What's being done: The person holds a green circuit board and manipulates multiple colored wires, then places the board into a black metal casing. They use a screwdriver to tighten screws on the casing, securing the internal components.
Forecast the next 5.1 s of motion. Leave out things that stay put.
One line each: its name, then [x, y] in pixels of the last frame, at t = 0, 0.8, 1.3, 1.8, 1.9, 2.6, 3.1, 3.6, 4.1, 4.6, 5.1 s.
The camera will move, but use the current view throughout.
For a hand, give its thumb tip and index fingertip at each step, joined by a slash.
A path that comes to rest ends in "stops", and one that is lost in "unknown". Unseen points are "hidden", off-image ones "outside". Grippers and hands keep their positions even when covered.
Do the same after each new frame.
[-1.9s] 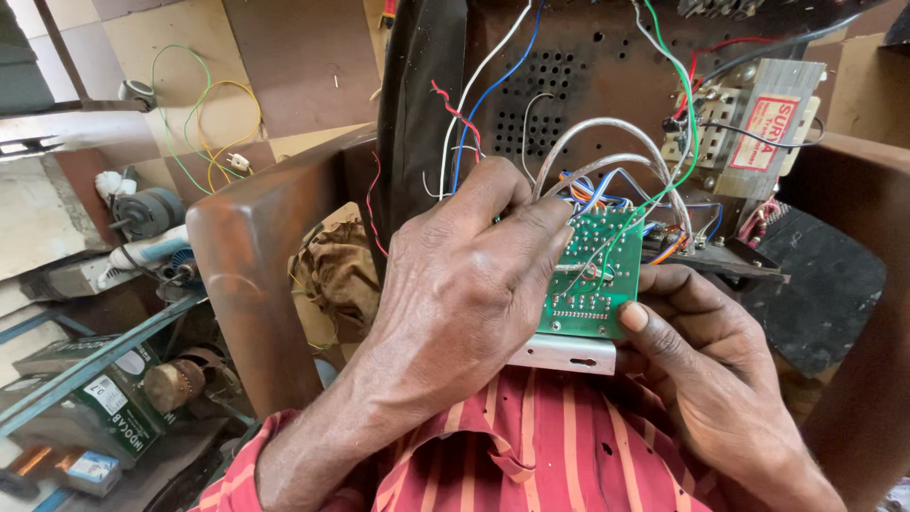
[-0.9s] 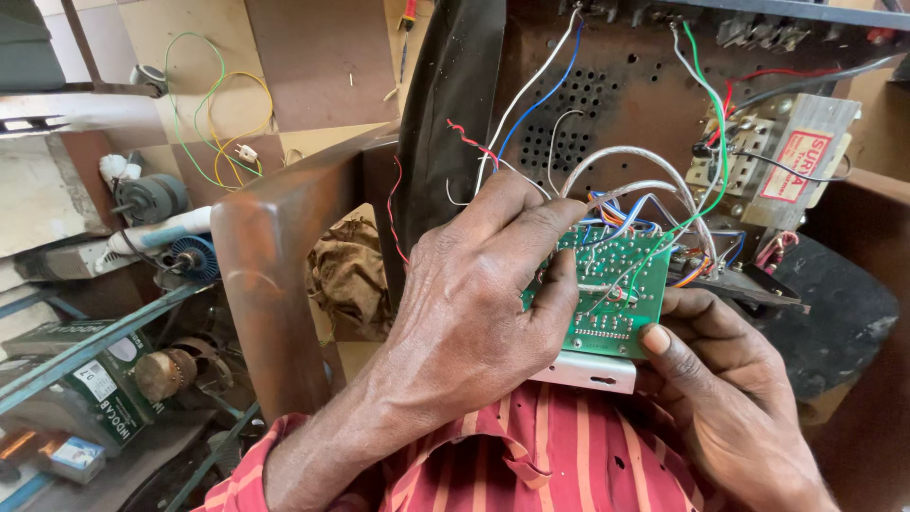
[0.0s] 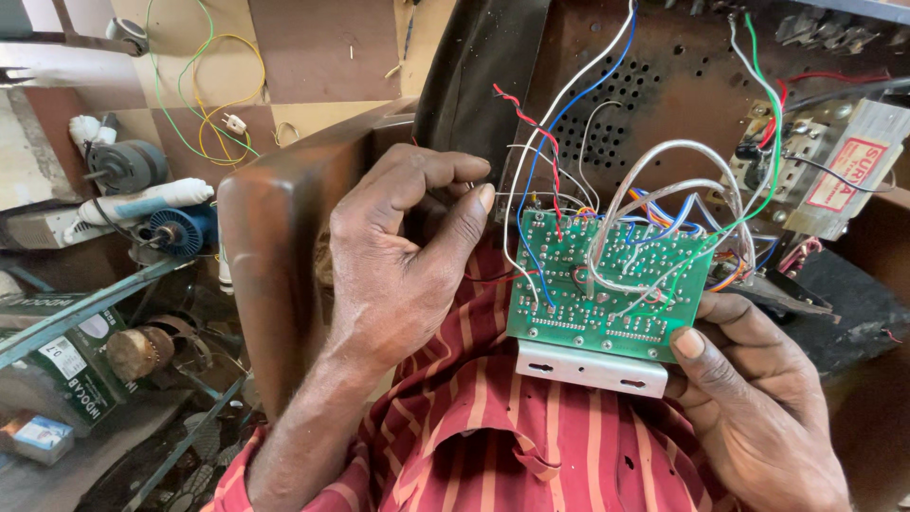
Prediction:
left hand: [484, 196]/[477, 174] [521, 227]/[511, 205] [522, 226]/[512, 217] [523, 227]/[506, 227] [523, 227]/[502, 230] [522, 231]/[505, 227] [496, 254]/[502, 214] [521, 282]/[507, 214] [525, 292]/[511, 222] [528, 297]/[516, 221] [528, 302]/[515, 224]

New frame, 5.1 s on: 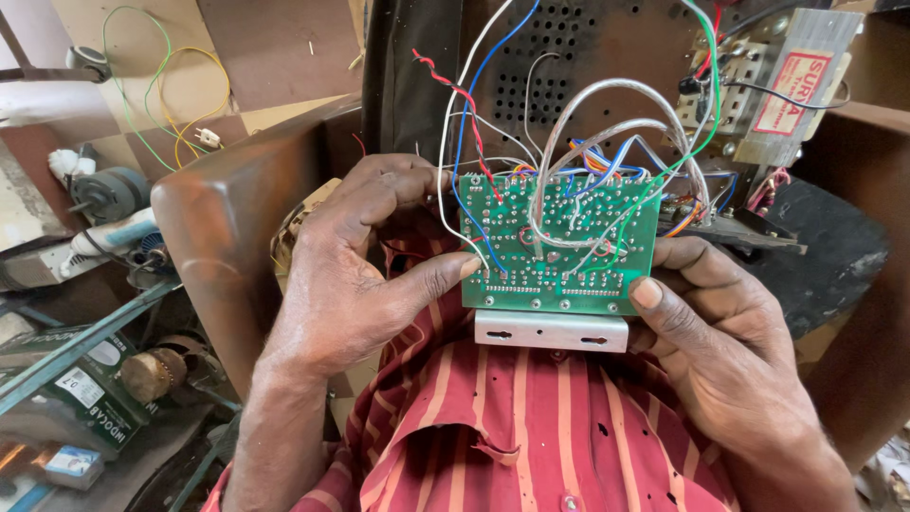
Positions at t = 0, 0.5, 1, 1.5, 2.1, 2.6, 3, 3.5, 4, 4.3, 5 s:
left hand: [467, 270]/[440, 190] [471, 272]/[442, 193] [468, 273]/[442, 197] [468, 273]/[442, 203] [470, 274]/[441, 193] [465, 272]/[438, 193] [463, 272]/[443, 191] [443, 220]/[406, 184] [556, 257]/[550, 211] [561, 260]/[551, 206] [587, 249]/[572, 210]
right hand: [653, 286]/[634, 260] [652, 288]/[632, 264] [653, 289]/[633, 264] [652, 291]/[631, 266] [652, 291]/[631, 266] [651, 293]/[633, 265] [653, 292]/[635, 264] [654, 290]/[637, 263] [658, 293]/[649, 268] [655, 298]/[639, 271] [637, 301]/[619, 280]

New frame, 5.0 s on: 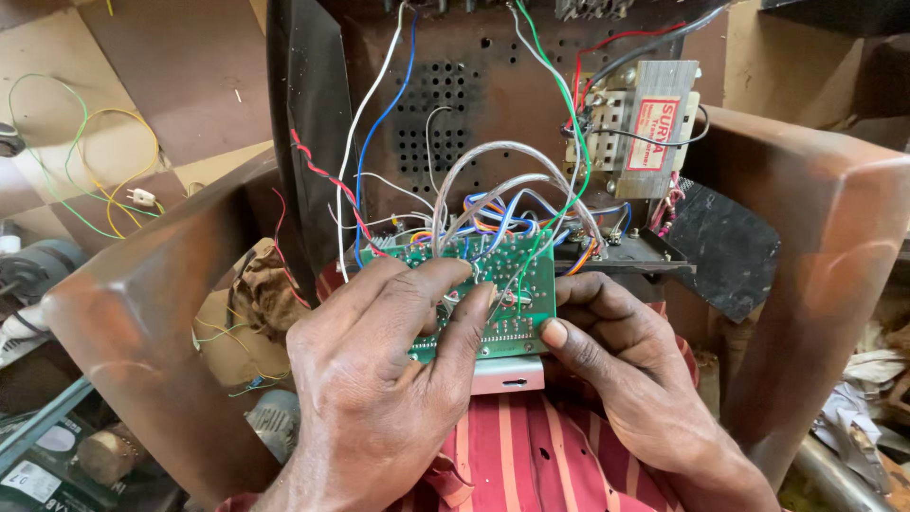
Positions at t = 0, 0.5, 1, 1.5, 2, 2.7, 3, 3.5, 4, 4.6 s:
green circuit board with metal heat sink: [466, 299] [466, 299] [464, 301] [467, 297] [492, 288] [494, 290] [492, 296] [465, 324] [493, 278] [440, 236]
left hand: [484, 297]/[463, 265] [464, 276]/[453, 246] [464, 292]/[465, 255] [442, 279]/[437, 239] [293, 248]/[271, 236] [307, 279]/[284, 247] [306, 315]/[277, 279] [363, 426]/[357, 364] [391, 438]/[346, 317] [307, 405]/[343, 246]
right hand: [556, 324]/[540, 304] [556, 328]/[536, 304] [561, 329]/[545, 303] [573, 329]/[558, 300] [573, 322]/[558, 292] [578, 324]/[562, 293] [578, 327]/[559, 295] [592, 337]/[564, 292] [650, 253]/[625, 233] [462, 334]/[433, 228]

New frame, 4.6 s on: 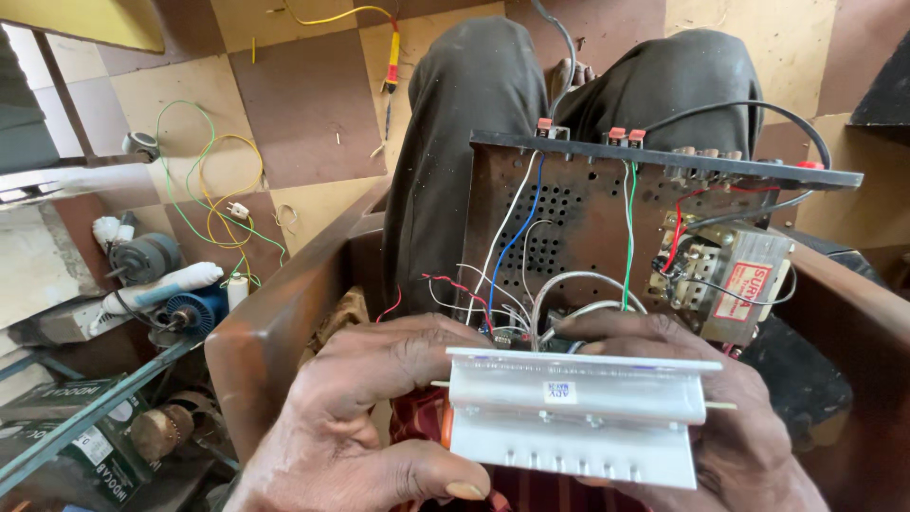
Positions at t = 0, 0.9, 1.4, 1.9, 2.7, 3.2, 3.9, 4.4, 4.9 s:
green circuit board with metal heat sink: [576, 387] [560, 361] [549, 342] [541, 262] [547, 245] [544, 243] [538, 244] [541, 238] [544, 240]
black metal casing with transformer: [619, 256] [619, 256] [619, 256] [619, 256] [619, 256] [619, 256] [630, 251] stops
left hand: [480, 508]/[503, 380] [549, 253]/[506, 237] [480, 211]/[481, 237] [499, 255]/[470, 220] [501, 211]/[479, 200] [498, 197]/[475, 192] [499, 197]/[474, 191] [502, 197]/[480, 188] [512, 200]/[490, 186]
right hand: [575, 458]/[570, 378] [600, 394]/[598, 342] [603, 369]/[587, 315] [577, 282]/[599, 228] [602, 332]/[646, 256] [656, 353]/[663, 330] [570, 395]/[637, 351] [564, 392]/[636, 353] [566, 392]/[637, 360]

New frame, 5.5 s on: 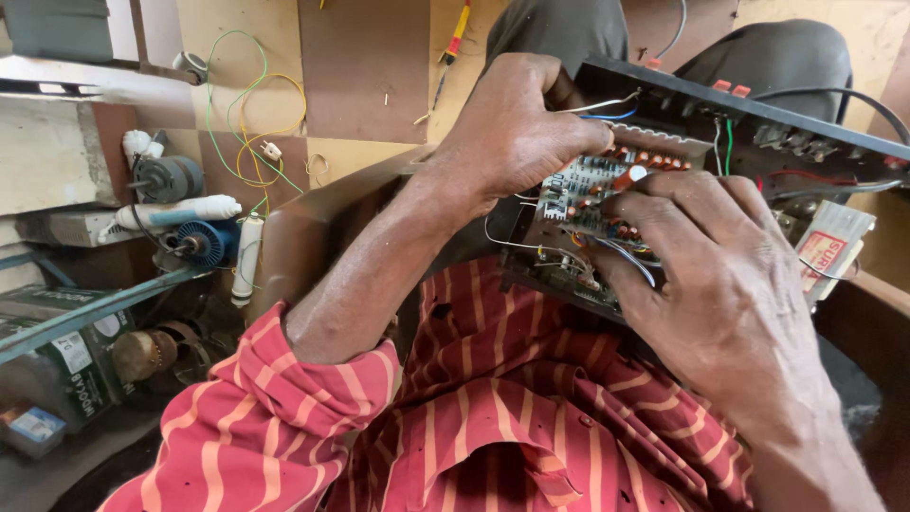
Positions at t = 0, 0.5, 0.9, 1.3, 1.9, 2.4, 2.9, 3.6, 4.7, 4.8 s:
green circuit board with metal heat sink: [626, 182] [615, 165] [605, 158] [601, 155] [597, 160] [601, 162] [602, 165] [607, 163] stops
left hand: [600, 138]/[571, 133] [618, 135]/[571, 117] [498, 172]/[487, 166] [558, 216]/[556, 169] [532, 262]/[521, 223] [537, 264]/[513, 270] [592, 295]/[620, 274] [544, 208]/[529, 146] [526, 190]/[533, 152] [520, 189]/[529, 158]
right hand: [601, 262]/[629, 209] [585, 239]/[592, 204] [589, 210]/[600, 183] [583, 206]/[600, 179] [577, 213]/[590, 186] [576, 217]/[596, 186] [592, 237]/[591, 189] [595, 235]/[590, 198] [591, 248]/[596, 203] [593, 250]/[594, 204]

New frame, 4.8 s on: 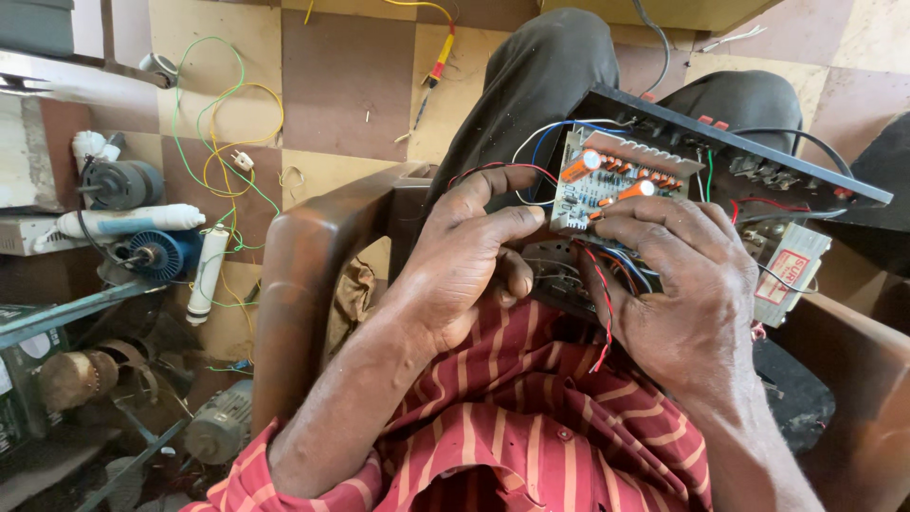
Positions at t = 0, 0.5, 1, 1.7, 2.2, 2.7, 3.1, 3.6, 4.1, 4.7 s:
green circuit board with metal heat sink: [620, 188] [618, 197] [637, 185] [655, 178] [645, 187] stops
black metal casing with transformer: [674, 235] [674, 235] [674, 235] [669, 253] [686, 242] [694, 204] [660, 186] [688, 198] [697, 245] [665, 253]
small silver bolt: hidden hidden hidden hidden hidden hidden hidden hidden outside [514, 80]
left hand: [533, 212]/[535, 183] [550, 187]/[534, 169] [572, 187]/[581, 164] [591, 185]/[609, 149] [590, 186]/[595, 165] [581, 24]/outside unknown
right hand: [596, 270]/[602, 228] [584, 270]/[587, 241] [604, 309]/[606, 268] [805, 170]/[841, 154] [802, 148]/[823, 123] [805, 136]/[836, 102] [776, 158]/[803, 138] [852, 171]/[893, 142] outside [673, 141]/[684, 54]

